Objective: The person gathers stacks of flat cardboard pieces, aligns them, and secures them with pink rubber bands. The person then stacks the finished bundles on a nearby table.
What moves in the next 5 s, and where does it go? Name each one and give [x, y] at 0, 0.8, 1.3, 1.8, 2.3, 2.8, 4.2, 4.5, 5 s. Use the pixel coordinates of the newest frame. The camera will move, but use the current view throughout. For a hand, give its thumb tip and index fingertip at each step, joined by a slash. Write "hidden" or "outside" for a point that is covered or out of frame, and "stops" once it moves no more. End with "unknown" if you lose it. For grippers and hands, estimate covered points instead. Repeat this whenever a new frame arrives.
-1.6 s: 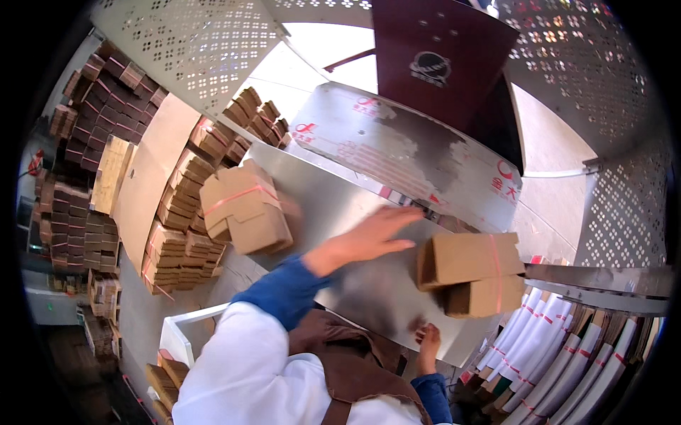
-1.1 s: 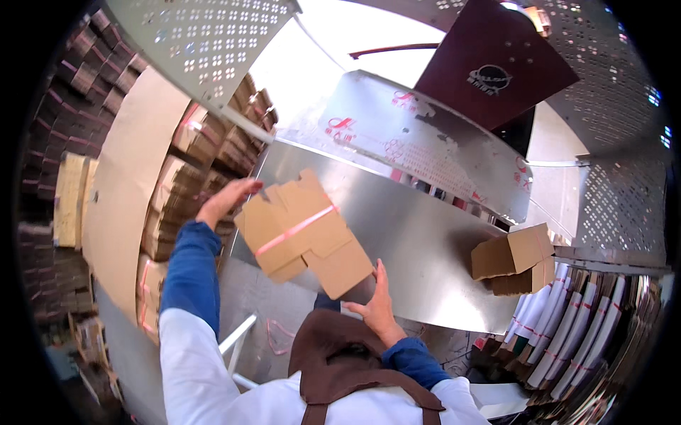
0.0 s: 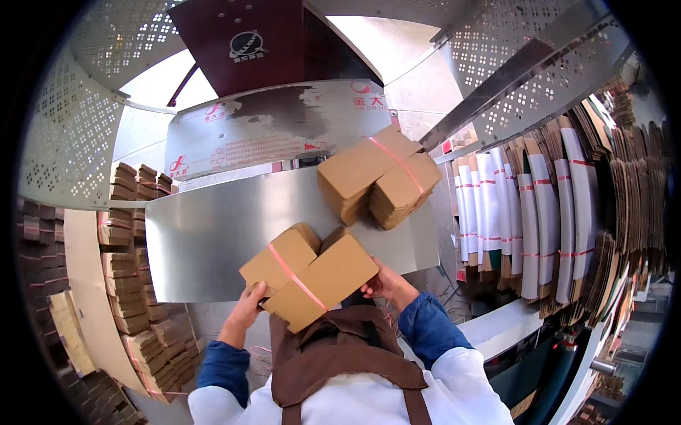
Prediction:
strapped cardboard bundle: [309, 274] [337, 252] [334, 235] [325, 231] [288, 199] [300, 167] [296, 147] stops
strapped cardboard bundle: [379, 177] [379, 177] [380, 178] [372, 182] [357, 167] [369, 135] [375, 130] stops
left hand: [262, 284]/[267, 279] [281, 268]/[293, 269] [280, 262]/[288, 259] [287, 262]/[284, 261] [258, 228]/[246, 219] [273, 194]/[261, 182] [258, 160]/[265, 167] [263, 159]/[267, 166] [265, 161]/[267, 168]
right hand: [371, 255]/[356, 274] [392, 236]/[381, 258] [428, 173]/[442, 163] [418, 185]/[418, 174] [401, 185]/[399, 179] [381, 125]/[385, 109] [357, 173]/[347, 157] stops

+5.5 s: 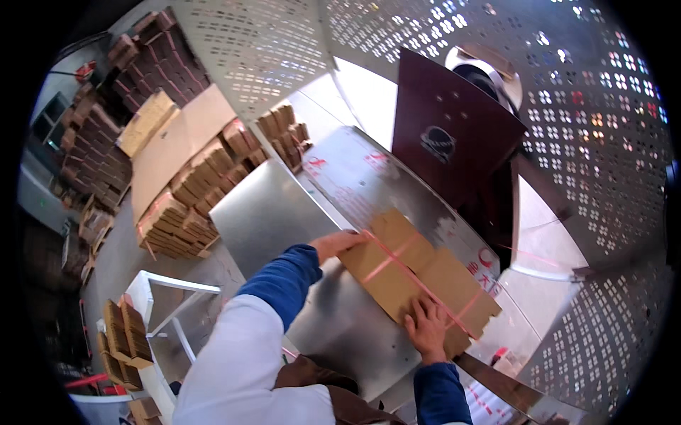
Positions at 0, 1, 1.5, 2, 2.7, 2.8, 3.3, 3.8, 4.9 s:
strapped cardboard bundle: [385, 260] [389, 264] [342, 277] [233, 264] [211, 250] stops
strapped cardboard bundle: [458, 297] [456, 299] [431, 291] [274, 236] [256, 212] stops
large cardboard sheet: [176, 143] [176, 143] [176, 143] [176, 143] [176, 143] [176, 143] [165, 159] [126, 215] [139, 238]
left hand: [363, 238]/[364, 242] [372, 249]/[374, 248] [316, 270]/[319, 264] [220, 271]/[226, 269] [168, 250]/[175, 254] [158, 242]/[165, 246] [153, 220]/[160, 224] [125, 245]/[127, 243] [170, 285]/[169, 282]
right hand: [405, 318]/[412, 302] [477, 320]/[492, 321] [466, 298]/[478, 303] [313, 223]/[333, 214] [214, 157]/[217, 160] [207, 163]/[212, 168] [206, 144]/[209, 144] [129, 156]/[131, 157] [140, 226]/[142, 227]

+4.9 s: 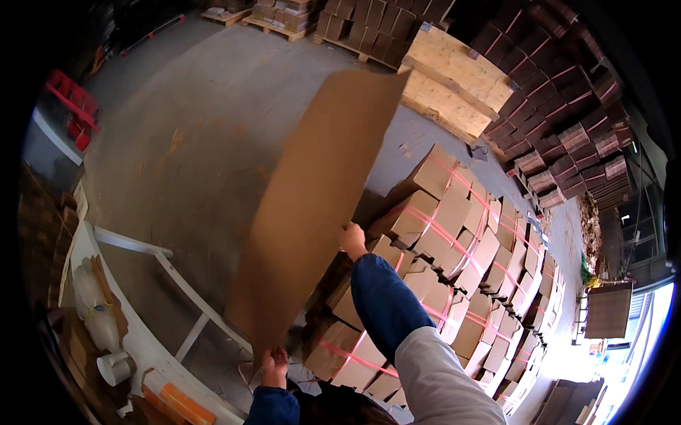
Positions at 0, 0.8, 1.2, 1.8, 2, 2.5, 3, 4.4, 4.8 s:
large cardboard sheet: [311, 207] [264, 246] [264, 246] [264, 246] [264, 246] [264, 246] [264, 246] hidden hidden
right hand: [339, 226]/[340, 226] [259, 383]/[258, 379] [202, 406]/[205, 393] outside/[167, 410] outside unknown

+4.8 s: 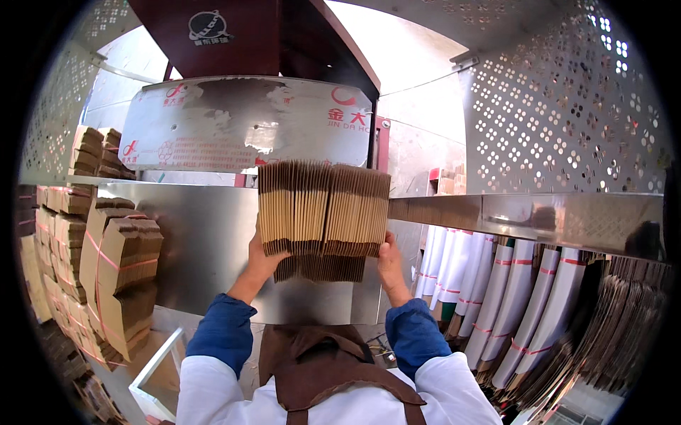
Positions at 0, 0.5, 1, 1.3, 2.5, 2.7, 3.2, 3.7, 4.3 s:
stack of flat cardboard pieces: [322, 218] [329, 217] [332, 191] [334, 187] [338, 182] [340, 180] [341, 181] [341, 183] [323, 245]
left hand: [291, 257]/[272, 218] [296, 253]/[271, 209] [294, 222]/[273, 187] [296, 219]/[274, 185] [305, 217]/[286, 180] [306, 217]/[287, 178] [307, 217]/[289, 178] [305, 217]/[287, 178] [289, 281]/[266, 246]
right hand: [381, 245]/[379, 229] [352, 258]/[362, 251] [352, 240]/[368, 230] [351, 237]/[367, 226] [356, 237]/[372, 220] [355, 235]/[372, 219] [353, 240]/[367, 225] [351, 239]/[365, 224] [374, 281]/[394, 240]

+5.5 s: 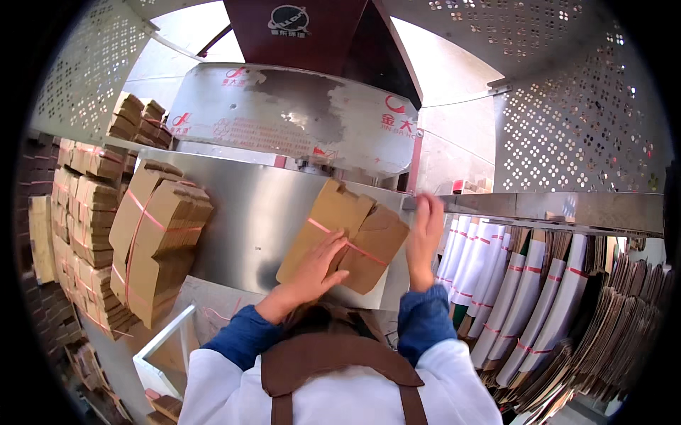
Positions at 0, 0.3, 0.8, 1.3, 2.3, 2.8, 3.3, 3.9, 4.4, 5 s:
stack of flat cardboard pieces: [344, 240] [331, 244] [344, 270] [356, 246] [219, 263] hidden hidden [217, 263] stops
stack of flat cardboard pieces: hidden hidden hidden [186, 417] [186, 417] [182, 414] [205, 420] [201, 407] [299, 355] [344, 267]
left hand: [348, 283]/[345, 241] [338, 272]/[343, 246] [346, 297]/[351, 288] [367, 274]/[367, 249] [205, 390]/[194, 400] [200, 420]/outside [221, 420]/outside [228, 424]/[220, 421] [264, 397]/[246, 366] [327, 266]/[320, 253]
right hand: [413, 215]/[411, 210] [290, 119]/[295, 110] [308, 137]/[307, 136] [396, 193]/[409, 174] [172, 297]/[161, 270] [143, 402]/[137, 396] [176, 422]/[176, 422] [170, 406]/[162, 394] [343, 338]/[333, 312] [395, 233]/[391, 254]

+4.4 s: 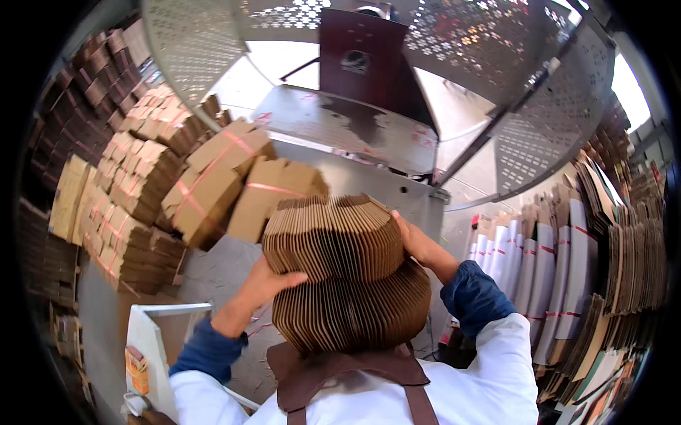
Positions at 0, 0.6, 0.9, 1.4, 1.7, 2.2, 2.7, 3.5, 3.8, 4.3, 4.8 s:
stack of flat cardboard pieces: [343, 271] [384, 234] [388, 238] [405, 200] [405, 197] [404, 196] [405, 186] [413, 182] [413, 179] [416, 176] [418, 175]
left hand: [303, 281]/[295, 251] [374, 209]/[367, 212] [377, 214]/[366, 202] [387, 210]/[372, 176] [382, 208]/[372, 177] [384, 200]/[372, 177] [386, 188]/[373, 167] [391, 189]/[380, 166] [391, 189]/[381, 166] [396, 184]/[386, 160] [397, 183]/[387, 159]
right hand: [393, 215]/[382, 217] [425, 202]/[422, 230] [430, 206]/[427, 218] [443, 198]/[440, 196] [447, 200]/[439, 199] [417, 220]/[430, 219] [417, 219]/[430, 214] [421, 216]/[432, 212] stops

